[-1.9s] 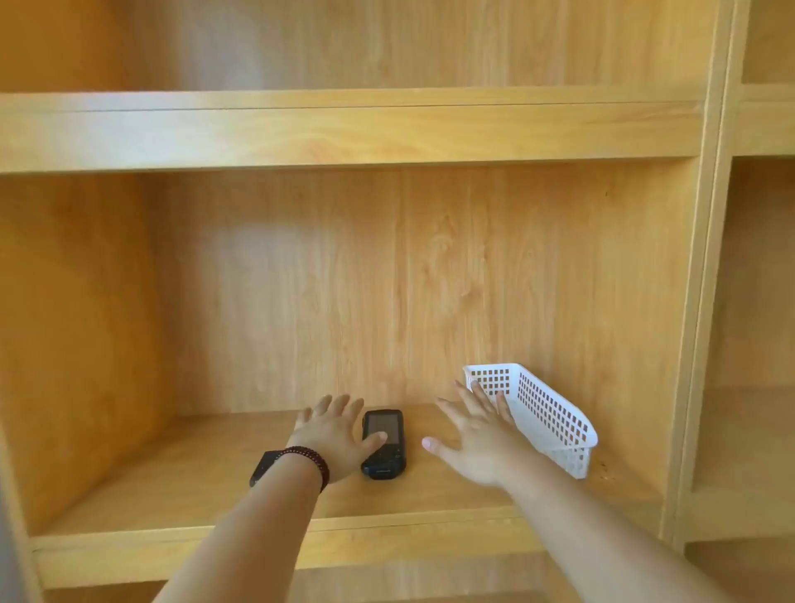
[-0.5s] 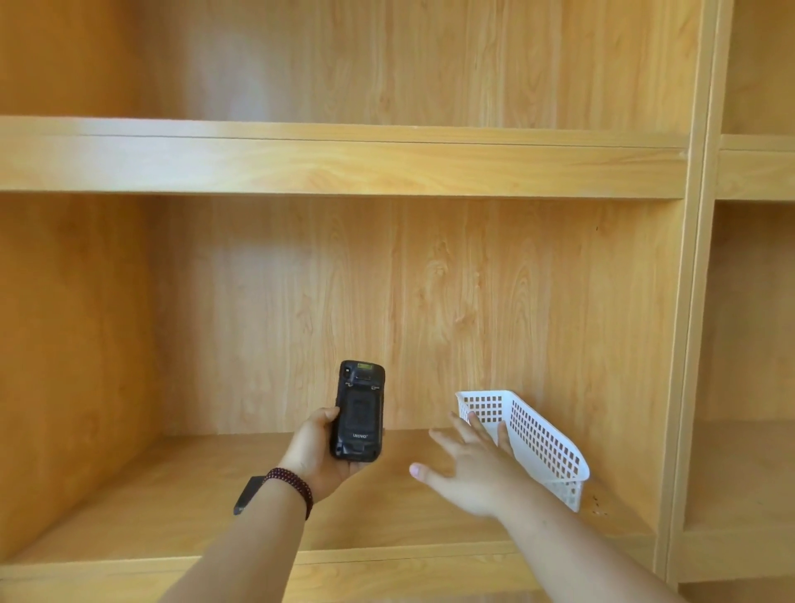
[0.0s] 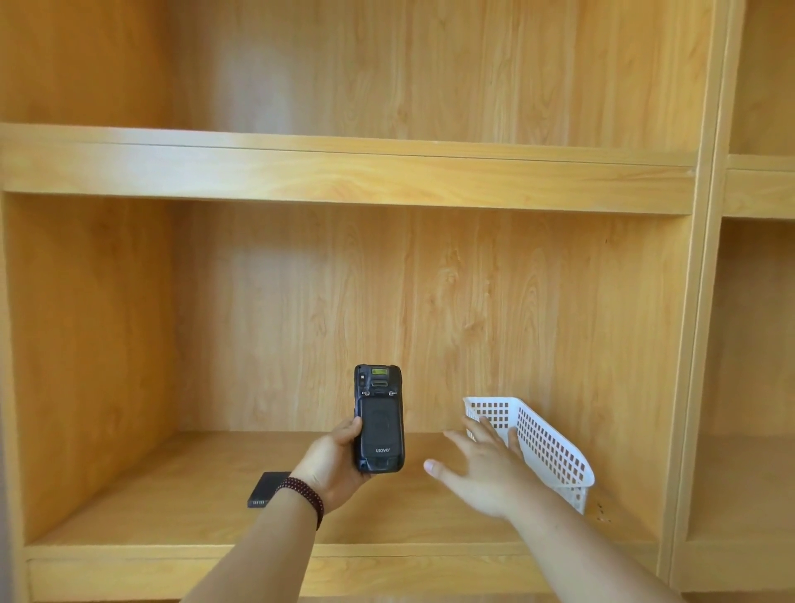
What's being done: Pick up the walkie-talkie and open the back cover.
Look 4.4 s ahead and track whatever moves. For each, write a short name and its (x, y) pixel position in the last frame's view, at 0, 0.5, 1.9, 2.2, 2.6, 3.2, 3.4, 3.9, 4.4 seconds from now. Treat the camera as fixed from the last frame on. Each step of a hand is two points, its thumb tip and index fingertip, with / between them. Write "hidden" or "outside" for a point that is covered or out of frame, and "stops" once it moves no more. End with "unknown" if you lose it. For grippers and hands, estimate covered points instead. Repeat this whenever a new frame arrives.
black handheld walkie-talkie: (379, 418) (389, 418) (388, 440) (385, 441) (385, 444) (389, 444) (387, 447) (399, 452) (398, 431)
black back cover: (380, 426) (392, 427) (388, 450) (386, 451) (387, 452) (389, 454) (389, 457) (399, 462) (401, 442)
left hand: (361, 421)/(381, 415) (380, 423)/(393, 420) (385, 378)/(393, 379) (383, 380)/(392, 380) (385, 380)/(395, 378) (389, 382)/(399, 380) (390, 384)/(400, 381) (396, 389)/(405, 385) (387, 376)/(396, 369)
right hand: (427, 456)/(443, 425) (398, 426)/(399, 420) (409, 405)/(411, 406) (429, 430)/(420, 419) (421, 419)/(419, 414) (414, 411)/(416, 412) (414, 414)/(419, 417) (423, 399)/(423, 401) (408, 419)/(419, 410)

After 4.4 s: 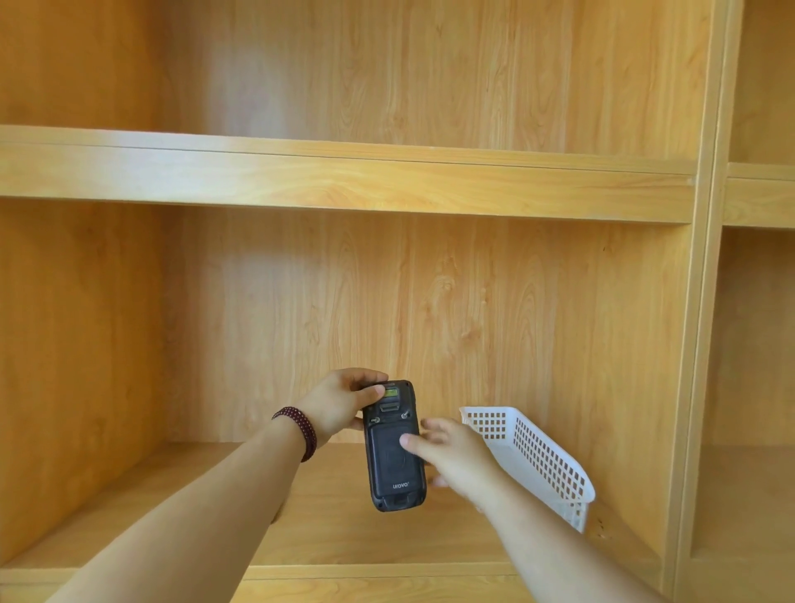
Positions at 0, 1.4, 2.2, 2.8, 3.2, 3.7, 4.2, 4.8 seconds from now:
left hand: (382, 387)/(390, 380) (379, 409)/(369, 382) (377, 383)/(380, 373) (377, 387)/(382, 374) (382, 388)/(387, 376) (385, 391)/(391, 378) (380, 389)/(387, 377) (384, 394)/(390, 383)
right hand: (402, 433)/(414, 422) (411, 451)/(400, 451) (404, 440)/(393, 439) (375, 448)/(386, 406) (364, 444)/(393, 409) (371, 446)/(398, 413) (415, 406)/(411, 402) (420, 421)/(422, 415)

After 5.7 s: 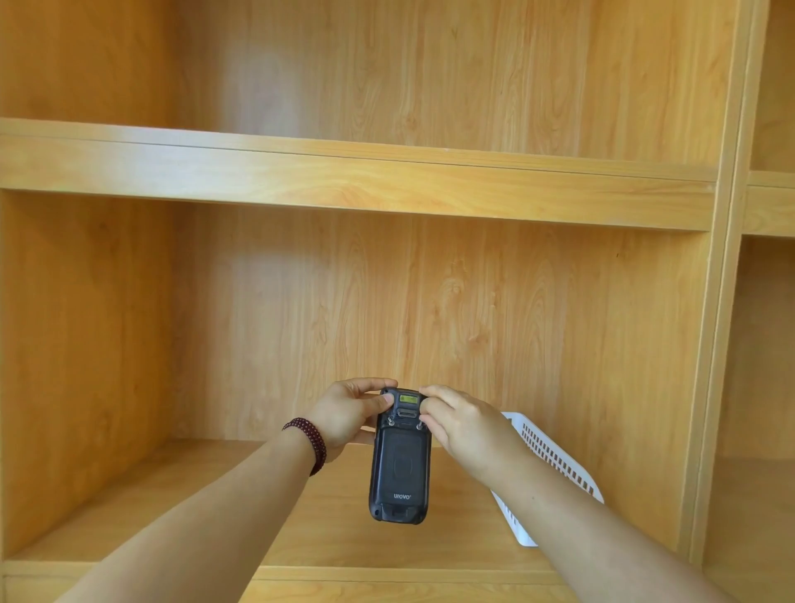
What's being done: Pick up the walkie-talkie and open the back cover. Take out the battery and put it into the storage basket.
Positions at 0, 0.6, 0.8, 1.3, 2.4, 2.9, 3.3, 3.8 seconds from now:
black handheld walkie-talkie: (401, 455) (408, 444) (407, 447) (395, 435) (399, 443) (381, 442) (378, 441) (385, 439)
black back cover: (402, 466) (409, 458) (408, 462) (398, 448) (400, 448) (437, 427) (434, 511) (450, 524)
left hand: (394, 400)/(400, 389) (398, 392)/(403, 377) (401, 393)/(405, 378) (383, 385)/(389, 371) (387, 393)/(393, 379) (369, 395)/(375, 381) (366, 395)/(371, 380) (373, 392)/(378, 378)
right hand: (423, 414)/(424, 416) (399, 401)/(415, 374) (405, 403)/(420, 381) (398, 452)/(405, 419) (374, 448)/(412, 419) (424, 413)/(447, 400) (427, 497)/(439, 492) (399, 429)/(406, 410)

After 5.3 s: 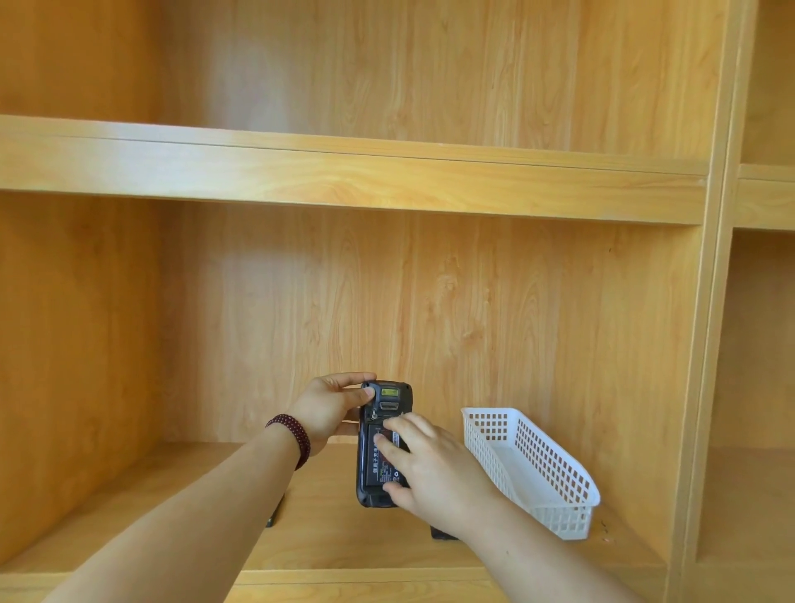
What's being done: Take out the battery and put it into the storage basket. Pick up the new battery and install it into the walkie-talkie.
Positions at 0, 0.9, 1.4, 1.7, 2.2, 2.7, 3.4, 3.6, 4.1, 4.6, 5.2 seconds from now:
black handheld walkie-talkie: (383, 444) (390, 434) (388, 434) (383, 431) (384, 444) (383, 444) (370, 420) (363, 419) (390, 425) (397, 436) (389, 431)
black battery with printed label: (383, 456) (392, 449) (406, 448) (506, 392) (516, 479) (524, 485) stops
black battery with printed label: (275, 513) (275, 513) (275, 513) (275, 513) (275, 513) (275, 513) (275, 513) (275, 513) (275, 513) (267, 513) (304, 423)
left hand: (373, 393)/(379, 382) (375, 385)/(381, 373) (372, 387)/(377, 372) (367, 385)/(371, 372) (371, 397)/(377, 385) (371, 398)/(375, 386) (354, 371)/(360, 359) (348, 370)/(354, 358) (274, 447)/(257, 444) (267, 500)/(266, 503) (323, 412)/(293, 393)
right hand: (386, 502)/(379, 448) (369, 464)/(385, 436) (388, 457)/(408, 433) (492, 408)/(508, 398) (511, 472)/(513, 471) (513, 464)/(516, 463) (378, 457)/(372, 457) (369, 457)/(367, 455) (396, 463)/(405, 461) (403, 471)/(411, 467) (391, 464)/(401, 461)

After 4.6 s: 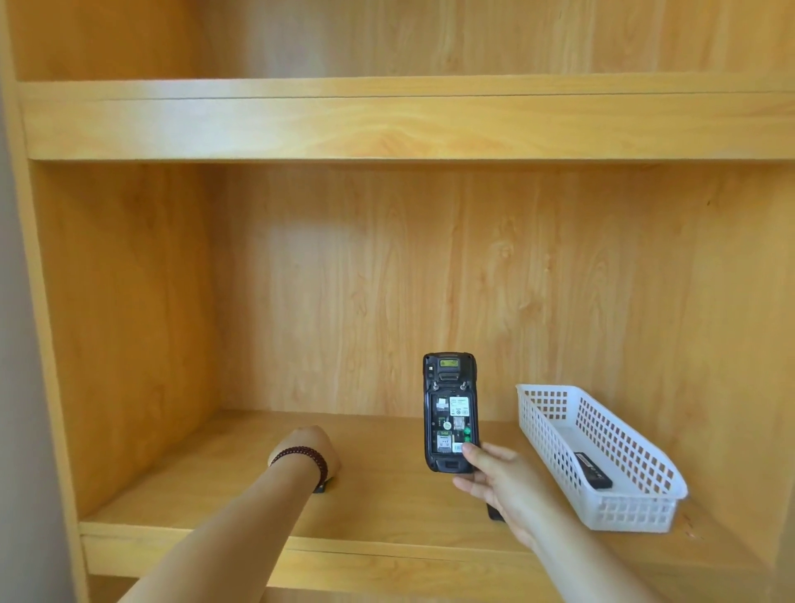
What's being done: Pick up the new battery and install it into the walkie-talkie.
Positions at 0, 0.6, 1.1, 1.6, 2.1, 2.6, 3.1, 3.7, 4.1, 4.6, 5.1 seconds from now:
black handheld walkie-talkie: (451, 413) (442, 407) (441, 401) (451, 392) (465, 385) (467, 379) (463, 373) (461, 371) (457, 377) (468, 385) (462, 382)
black battery with printed label: (320, 482) (356, 396) (390, 376) (445, 384) (461, 392) (464, 391) (460, 384) (458, 384) (454, 390) (464, 396) (460, 395)
left hand: (320, 470)/(320, 473) (374, 386)/(343, 365) (384, 363)/(378, 353) (442, 373)/(435, 357) (461, 376)/(449, 358) (465, 380)/(446, 356) (465, 374)/(453, 371) (465, 373)/(452, 357) (460, 380)/(447, 361) (450, 320)/(460, 343) (445, 328)/(451, 323)
right hand: (458, 449)/(466, 444) (446, 441)/(455, 438) (451, 436)/(451, 436) (468, 426)/(455, 423) (488, 419)/(463, 420) (493, 414)/(466, 414) (491, 407)/(462, 404) (490, 407)/(462, 407) (482, 389)/(485, 348) (472, 405)/(479, 363) (468, 402)/(468, 353)

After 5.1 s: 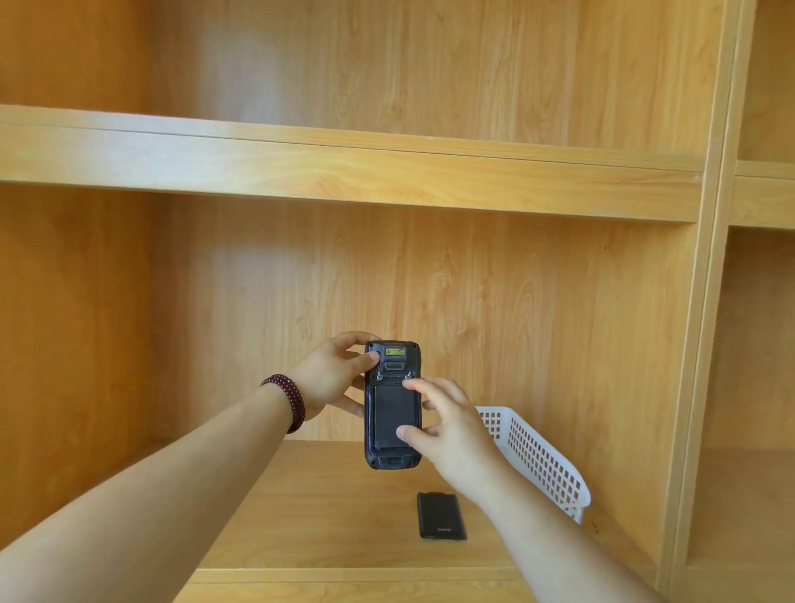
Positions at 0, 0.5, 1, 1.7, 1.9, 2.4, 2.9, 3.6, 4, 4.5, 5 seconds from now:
black handheld walkie-talkie: (393, 404) (386, 409) (384, 403) (381, 405) (379, 404) (381, 392) (384, 393) (386, 395) (386, 395) (385, 405) (378, 409)
black battery with printed label: (394, 416) (388, 426) (386, 419) (386, 425) (383, 420) (383, 401) (384, 405) (385, 409) (386, 409) (385, 417) (378, 419)
left hand: (378, 353)/(385, 348) (372, 359)/(379, 352) (368, 354)/(376, 347) (362, 358)/(369, 357) (359, 357)/(367, 357) (360, 345)/(369, 342) (367, 342)/(374, 333) (377, 402)/(374, 338) (381, 383)/(375, 333) (370, 355)/(379, 340) (356, 359)/(367, 352)
right hand: (397, 423)/(399, 377) (397, 420)/(394, 398) (394, 409)/(388, 390) (409, 432)/(395, 417) (398, 440)/(388, 414) (393, 427)/(379, 402) (384, 420)/(409, 396) (394, 408)/(389, 400) (393, 409)/(389, 401) (393, 419)/(386, 411) (394, 408)/(384, 413)

